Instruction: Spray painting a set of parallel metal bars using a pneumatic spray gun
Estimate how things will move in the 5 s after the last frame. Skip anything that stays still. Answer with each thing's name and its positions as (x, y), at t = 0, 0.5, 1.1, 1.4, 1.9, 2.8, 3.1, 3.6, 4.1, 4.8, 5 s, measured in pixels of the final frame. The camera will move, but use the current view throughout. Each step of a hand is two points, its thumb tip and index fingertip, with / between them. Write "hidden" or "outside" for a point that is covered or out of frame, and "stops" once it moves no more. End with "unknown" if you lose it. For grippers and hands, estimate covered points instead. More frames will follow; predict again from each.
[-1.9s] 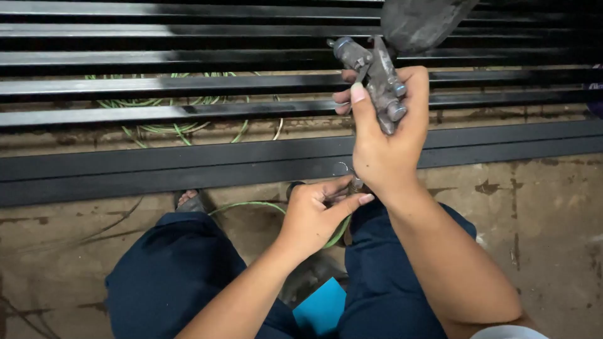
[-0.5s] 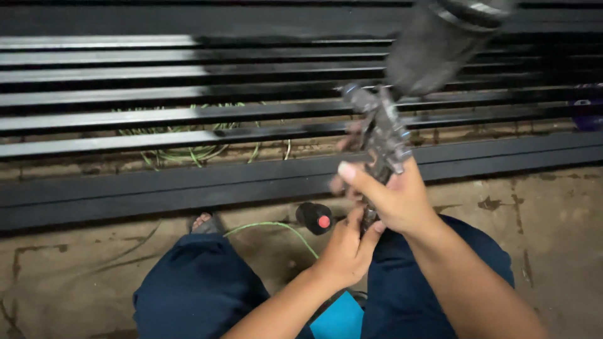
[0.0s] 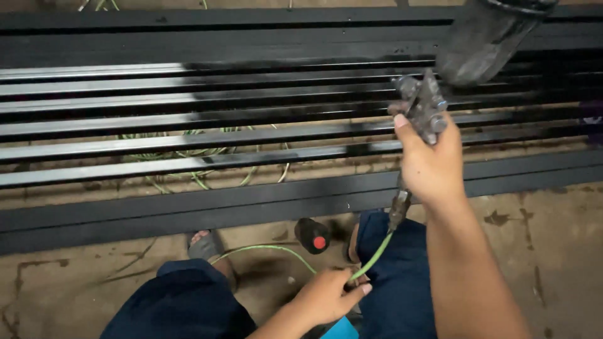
metal spray gun with paint cup: (429, 99) (409, 85) (365, 81) (348, 81) (336, 90) (409, 89) (422, 91) (363, 104) (361, 116) (357, 121) (368, 120)
green air hose: (309, 267) (311, 262) (308, 265) (307, 266) (307, 267) (315, 269) (315, 268) (313, 268) (310, 287) (279, 256) (284, 259)
left hand: (370, 287)/(361, 285) (367, 278)/(347, 294) (366, 277)/(349, 295) (363, 277)/(347, 295) (364, 279)/(352, 294) (371, 283)/(354, 298) (371, 283)/(357, 297) (375, 293)/(346, 304) (339, 212)/(346, 203) (340, 212)/(348, 209) (339, 210)/(360, 226)
right hand: (401, 117)/(394, 105) (383, 93)/(392, 117) (341, 97)/(353, 114) (326, 100)/(337, 116) (318, 110)/(323, 121) (387, 103)/(394, 121) (398, 105)/(407, 123) (344, 123)/(335, 120) (335, 142)/(323, 125) (332, 148)/(321, 128) (342, 143)/(334, 129)

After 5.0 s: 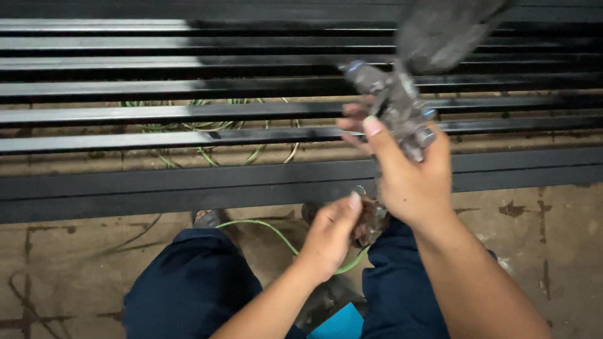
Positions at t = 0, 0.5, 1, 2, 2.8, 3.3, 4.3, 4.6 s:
metal spray gun with paint cup: (402, 96) (493, 89) (430, 89) (331, 82) (288, 74) (315, 72) (557, 119) (560, 65)
green air hose: (294, 250) (325, 255) (316, 257) (303, 257) (299, 255) (300, 257) (330, 263) (335, 249)
left hand: (355, 197)/(376, 215) (389, 289)/(372, 295) (380, 297)/(369, 302) (366, 288)/(335, 300) (361, 275)/(332, 291) (364, 279)/(330, 297) (386, 296)/(369, 301) (388, 279)/(361, 283)
right hand: (369, 122)/(360, 105) (458, 97)/(453, 118) (398, 106)/(400, 121) (311, 103)/(313, 121) (263, 91)/(275, 119) (295, 91)/(303, 109) (517, 130)/(587, 95) (525, 77)/(553, 41)

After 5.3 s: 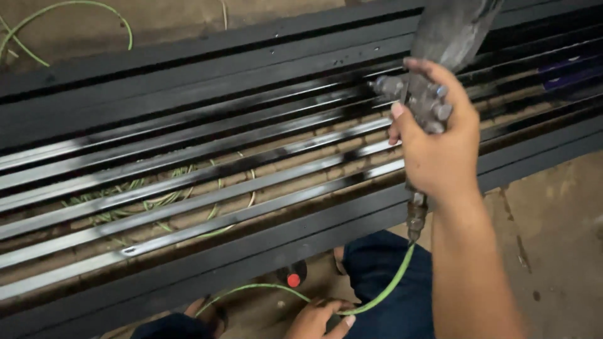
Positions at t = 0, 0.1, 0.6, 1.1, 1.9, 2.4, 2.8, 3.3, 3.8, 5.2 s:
metal spray gun with paint cup: (424, 92) (417, 91) (352, 94) (285, 99) (65, 141) (12, 154) (30, 152) (64, 211) (160, 247) (155, 237)
green air hose: (306, 299) (305, 301) (302, 305) (296, 305) (276, 304) (265, 310) (269, 314) outside outside outside
left hand: (354, 313)/(354, 307) (355, 317)/(355, 311) (349, 325)/(354, 318) (345, 325)/(346, 319) (324, 304)/(326, 304) (310, 311)/(315, 306) (317, 312)/(320, 311) (210, 309)/(235, 259) (200, 322)/(238, 307) (178, 305)/(229, 314)
right hand: (400, 105)/(411, 68) (394, 103)/(406, 65) (335, 110)/(336, 72) (270, 115)/(268, 75) (64, 163)/(14, 122) (12, 166)/outside (33, 171)/outside (60, 243)/(35, 187) (131, 332)/(140, 252) (110, 294)/(119, 274)

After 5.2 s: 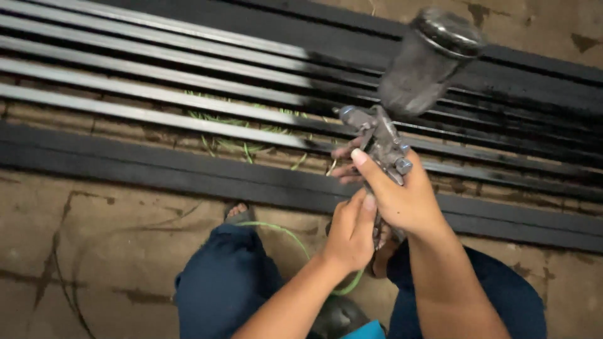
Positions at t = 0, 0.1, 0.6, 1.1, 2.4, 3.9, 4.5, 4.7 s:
metal spray gun with paint cup: (388, 130) (383, 119) (360, 51) (339, 46) (349, 100) (356, 59) (331, 54) (338, 55)
green air hose: (307, 256) (308, 255) (326, 254) (319, 253) (307, 242) (314, 253) (310, 247) (310, 247)
left hand: (359, 190)/(382, 218) (353, 203)/(381, 205) (388, 211)/(390, 211) (369, 198)/(380, 199) (339, 185)/(363, 202) (377, 199)/(383, 189) (365, 192)/(371, 193) (368, 193)/(374, 191)
right hand: (356, 150)/(347, 145) (335, 131)/(341, 131) (338, 61)/(342, 80) (318, 53)/(324, 71) (346, 131)/(353, 97) (337, 70)/(337, 94) (313, 71)/(321, 79) (321, 74)/(326, 81)

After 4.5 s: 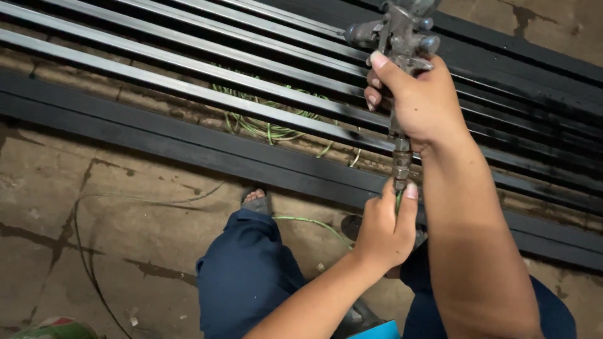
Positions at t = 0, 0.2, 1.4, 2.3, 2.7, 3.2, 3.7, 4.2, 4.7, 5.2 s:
metal spray gun with paint cup: (400, 40) (404, 42) (442, 131) (450, 146) (444, 149) (464, 66) (389, 28) (378, 40) (425, 79) (425, 91)
green air hose: (345, 242) (346, 243) (377, 278) (391, 292) (403, 295) (363, 257) (349, 244) (347, 241) (339, 241) (339, 240)
left hand: (412, 191)/(415, 194) (417, 193)/(418, 191) (418, 181)/(438, 146) (444, 202)/(479, 193) (391, 216)/(374, 182) (446, 245)/(443, 256) (402, 206)/(410, 205) (400, 203)/(403, 196) (401, 186)/(408, 186) (397, 185)/(396, 180)
right hand: (376, 57)/(383, 66) (381, 61)/(385, 69) (415, 174)/(407, 159) (421, 214)/(426, 224) (424, 189)/(414, 172) (436, 84)/(430, 109) (367, 45)/(365, 57) (360, 59)/(361, 83) (401, 98)/(386, 104) (403, 113)/(389, 104)

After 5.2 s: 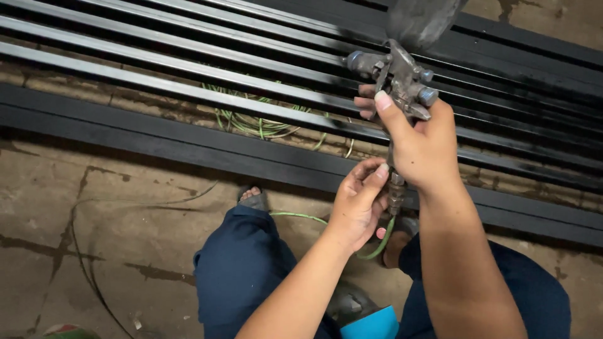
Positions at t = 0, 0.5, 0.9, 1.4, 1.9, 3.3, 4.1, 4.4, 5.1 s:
metal spray gun with paint cup: (402, 73) (401, 75) (403, 75) (426, 71) (409, 40) (344, 66) (373, 104) (344, 127) (345, 133)
green air hose: (326, 223) (330, 224) (331, 224) (336, 225) (348, 233) (331, 219) (347, 242) (344, 250) (337, 250)
left hand: (384, 169)/(383, 165) (375, 169)/(386, 174) (373, 167)/(385, 178) (380, 171)/(397, 170) (421, 206)/(412, 230) (359, 174)/(354, 154) (381, 208)/(387, 211) (373, 226)/(372, 202) (365, 229)/(373, 217)
right hand: (379, 94)/(367, 88) (376, 97)/(363, 93) (378, 98)/(367, 93) (401, 87)/(393, 82) (388, 53)/(388, 77) (328, 90)/(322, 84) (340, 134)/(356, 154) (322, 160)/(346, 173) (324, 156)/(335, 178)

